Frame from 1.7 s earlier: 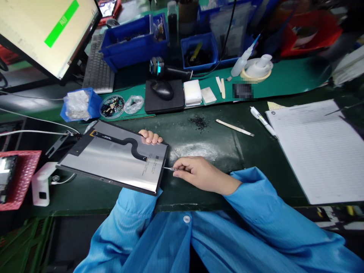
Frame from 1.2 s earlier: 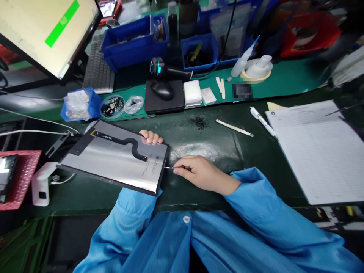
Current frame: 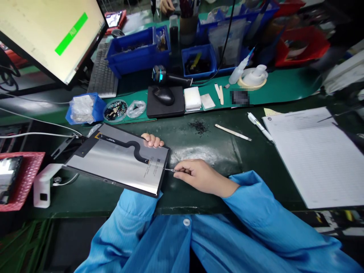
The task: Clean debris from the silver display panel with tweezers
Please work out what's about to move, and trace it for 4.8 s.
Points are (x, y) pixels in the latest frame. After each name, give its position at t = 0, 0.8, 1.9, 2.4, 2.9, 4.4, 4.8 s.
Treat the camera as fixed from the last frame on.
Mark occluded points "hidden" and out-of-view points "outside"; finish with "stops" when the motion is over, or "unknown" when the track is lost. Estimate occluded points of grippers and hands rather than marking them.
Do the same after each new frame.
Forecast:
silver display panel: (119, 160) (120, 160) (121, 159) (121, 159) (122, 159) (123, 159) (128, 159)

